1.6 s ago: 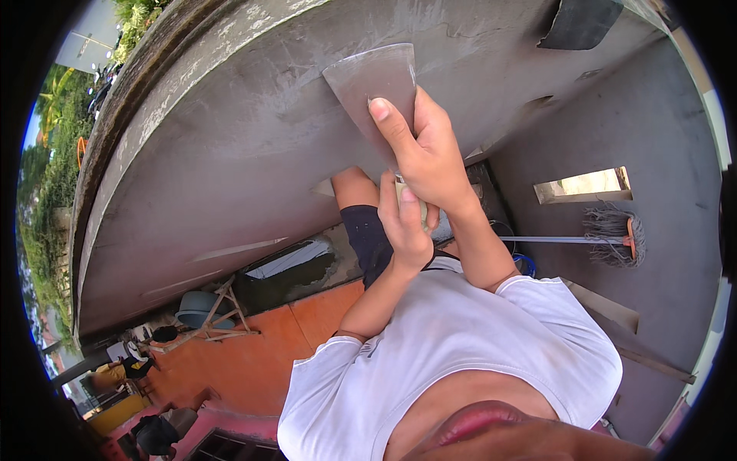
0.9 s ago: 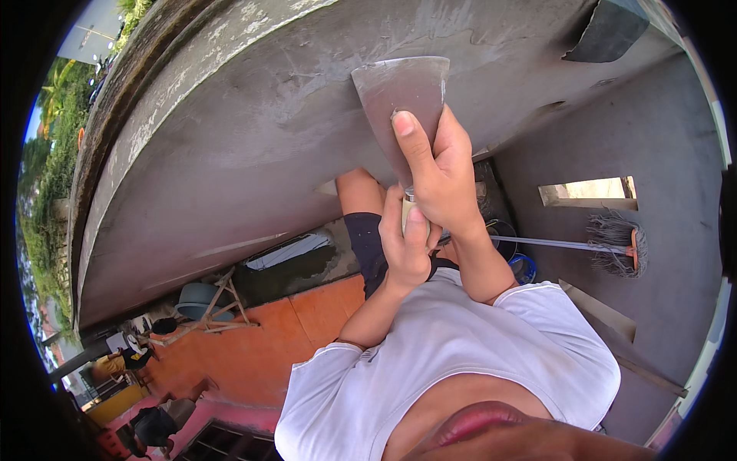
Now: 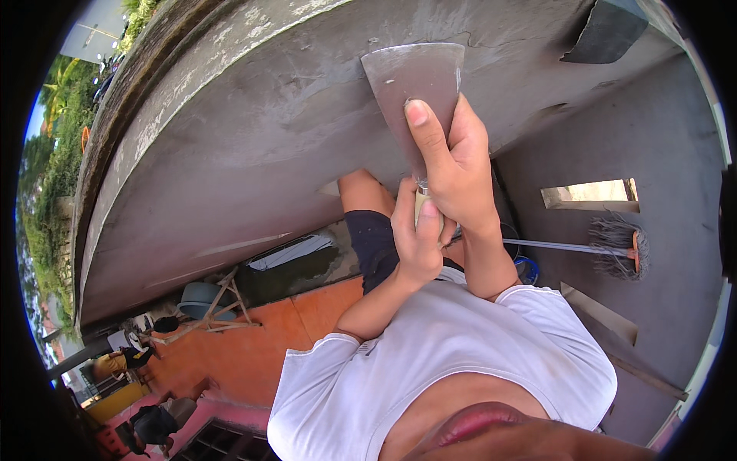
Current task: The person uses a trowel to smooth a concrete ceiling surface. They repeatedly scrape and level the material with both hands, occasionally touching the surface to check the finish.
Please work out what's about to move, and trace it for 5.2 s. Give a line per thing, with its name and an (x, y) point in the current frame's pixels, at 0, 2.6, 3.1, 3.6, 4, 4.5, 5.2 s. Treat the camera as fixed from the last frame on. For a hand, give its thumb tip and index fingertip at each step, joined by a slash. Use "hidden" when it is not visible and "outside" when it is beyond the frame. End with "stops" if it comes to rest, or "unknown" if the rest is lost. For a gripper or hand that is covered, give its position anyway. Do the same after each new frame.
metal putty knife with cream handle: (417, 118) (483, 210) (447, 151) (433, 125) (438, 113) (437, 109) (448, 108)
right hand: (416, 102)/(398, 93) (485, 198)/(475, 188) (451, 161)/(458, 129) (435, 119)/(447, 116) (391, 117)/(406, 117) (398, 105)/(429, 118) (410, 93)/(433, 116)

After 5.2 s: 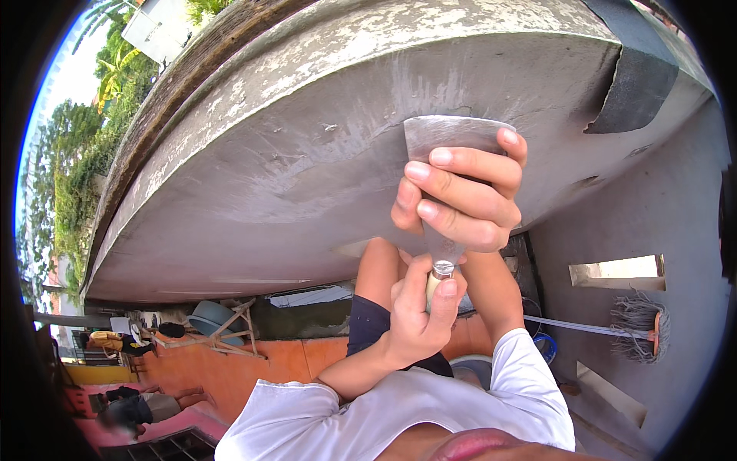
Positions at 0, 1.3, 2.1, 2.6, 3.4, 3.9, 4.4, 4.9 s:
metal putty knife with cream handle: (453, 190) (461, 187) (460, 188) (464, 188) (452, 193) (451, 175) (446, 150) (448, 183)
left hand: (451, 279)/(456, 262) (462, 272)/(465, 255) (456, 273)/(466, 255) (457, 273)/(475, 259) (457, 280)/(471, 265) (462, 270)/(471, 260) (447, 262)/(464, 252) (444, 264)/(460, 254)
right hand: (405, 175)/(424, 204) (418, 175)/(436, 205) (416, 167)/(431, 200) (413, 164)/(434, 199) (392, 175)/(426, 211) (385, 153)/(425, 197) (375, 119)/(417, 173) (398, 149)/(428, 196)

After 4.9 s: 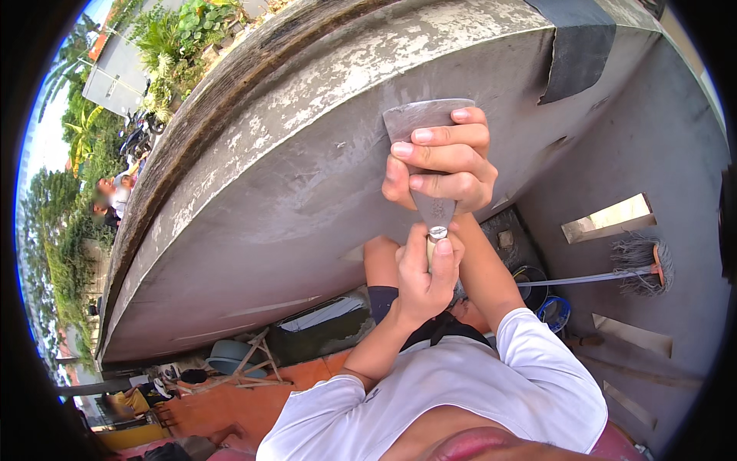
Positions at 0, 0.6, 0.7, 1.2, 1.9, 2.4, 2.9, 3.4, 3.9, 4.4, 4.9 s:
metal putty knife with cream handle: (433, 171) (425, 164) (429, 172) (435, 167) (432, 152) (339, 272) (300, 331) (288, 339) (380, 213) (372, 195) (370, 188)
left hand: (445, 238)/(456, 228) (437, 242)/(451, 228) (440, 245)/(451, 229) (452, 245)/(464, 231) (445, 233)/(460, 224) (363, 298)/(372, 287) (327, 347)/(328, 333) (320, 357)/(324, 337) (388, 271)/(406, 261) (385, 265)/(405, 251) (384, 256)/(406, 242)
right hand: (388, 151)/(421, 183) (374, 142)/(415, 180) (383, 155)/(419, 190) (391, 150)/(426, 183) (377, 135)/(417, 172) (386, 223)/(376, 218) (340, 263)/(299, 248) (355, 295)/(326, 277) (369, 207)/(362, 222) (354, 185)/(348, 207) (350, 179)/(348, 203)

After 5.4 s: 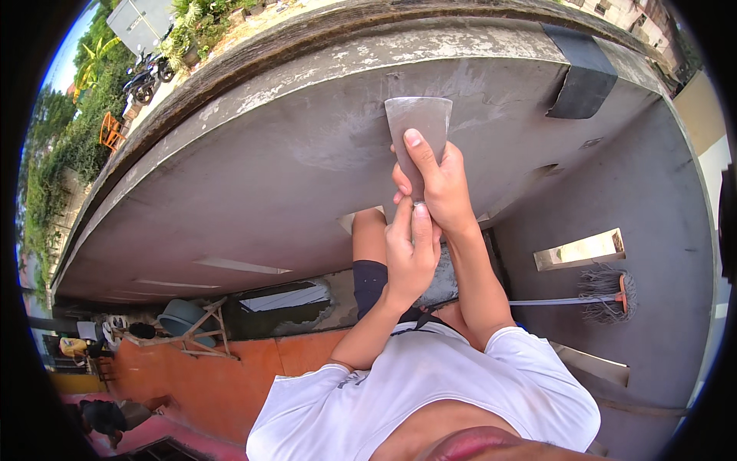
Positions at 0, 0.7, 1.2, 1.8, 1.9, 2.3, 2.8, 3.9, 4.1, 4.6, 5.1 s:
left hand: (420, 203)/(433, 198) (415, 205)/(434, 203) (418, 205)/(439, 207) (417, 205)/(436, 204) (415, 208)/(434, 200) (412, 208)/(429, 204) (408, 213)/(425, 211) (410, 206)/(430, 201) (410, 209)/(427, 203) (404, 205)/(421, 195) (406, 204)/(425, 193)
right hand: (412, 122)/(395, 148) (408, 125)/(390, 153) (411, 126)/(396, 153) (409, 125)/(395, 152) (409, 130)/(395, 156) (408, 127)/(391, 152) (402, 136)/(390, 161) (405, 121)/(393, 148) (409, 127)/(393, 152) (405, 119)/(389, 147) (408, 119)/(392, 145)

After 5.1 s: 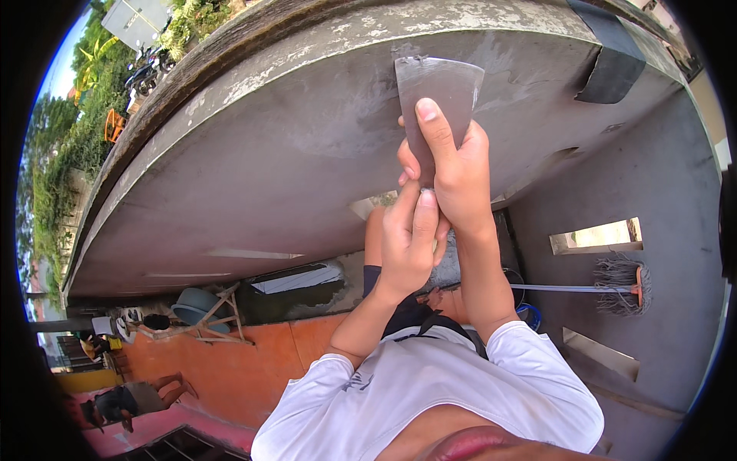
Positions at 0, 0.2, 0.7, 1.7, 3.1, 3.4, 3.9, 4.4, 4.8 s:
metal putty knife with cream handle: (433, 122) (430, 116) (426, 113) (463, 274) (436, 141) (437, 146) (430, 150) (440, 140) (441, 140)
left hand: (424, 195)/(444, 181) (420, 189)/(433, 158) (419, 187)/(439, 167) (428, 208)/(434, 196) (495, 182)/(444, 167) (495, 189)/(448, 174) (492, 187)/(447, 175) (506, 186)/(457, 172) (513, 182)/(459, 166)
right hand: (426, 100)/(407, 129) (421, 89)/(398, 120) (420, 88)/(398, 120) (477, 284)/(465, 277) (454, 183)/(423, 198) (453, 189)/(416, 190) (446, 188)/(412, 199) (461, 185)/(423, 188) (463, 177)/(422, 187)

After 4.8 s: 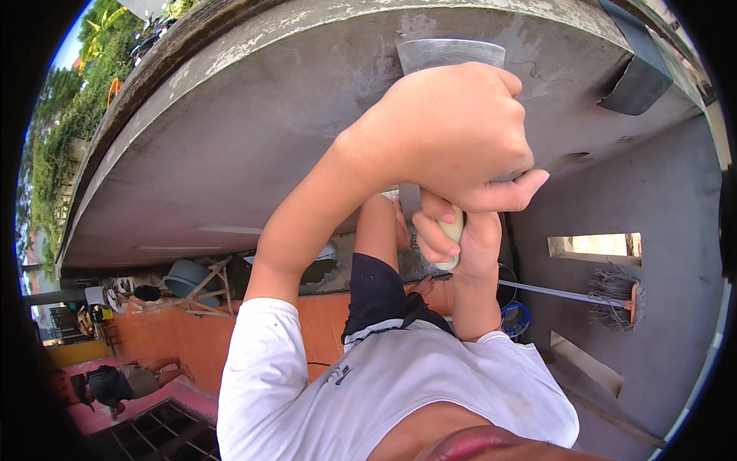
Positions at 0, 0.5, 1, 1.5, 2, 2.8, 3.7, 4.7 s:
metal putty knife with cream handle: (450, 129) (444, 133) (449, 149) (436, 145) (444, 133) (449, 123) (444, 131) (441, 125)
left hand: (525, 186)/(468, 160) (539, 211)/(463, 154) (528, 212)/(462, 175) (518, 200)/(451, 176) (520, 189)/(461, 166) (528, 182)/(468, 163) (522, 181)/(471, 167) (525, 168)/(476, 156)
right hand: (470, 172)/(424, 179) (479, 169)/(428, 171) (466, 184)/(429, 193) (453, 188)/(409, 194) (462, 183)/(407, 178) (464, 177)/(410, 176) (462, 181)/(418, 185) (459, 172)/(413, 173)

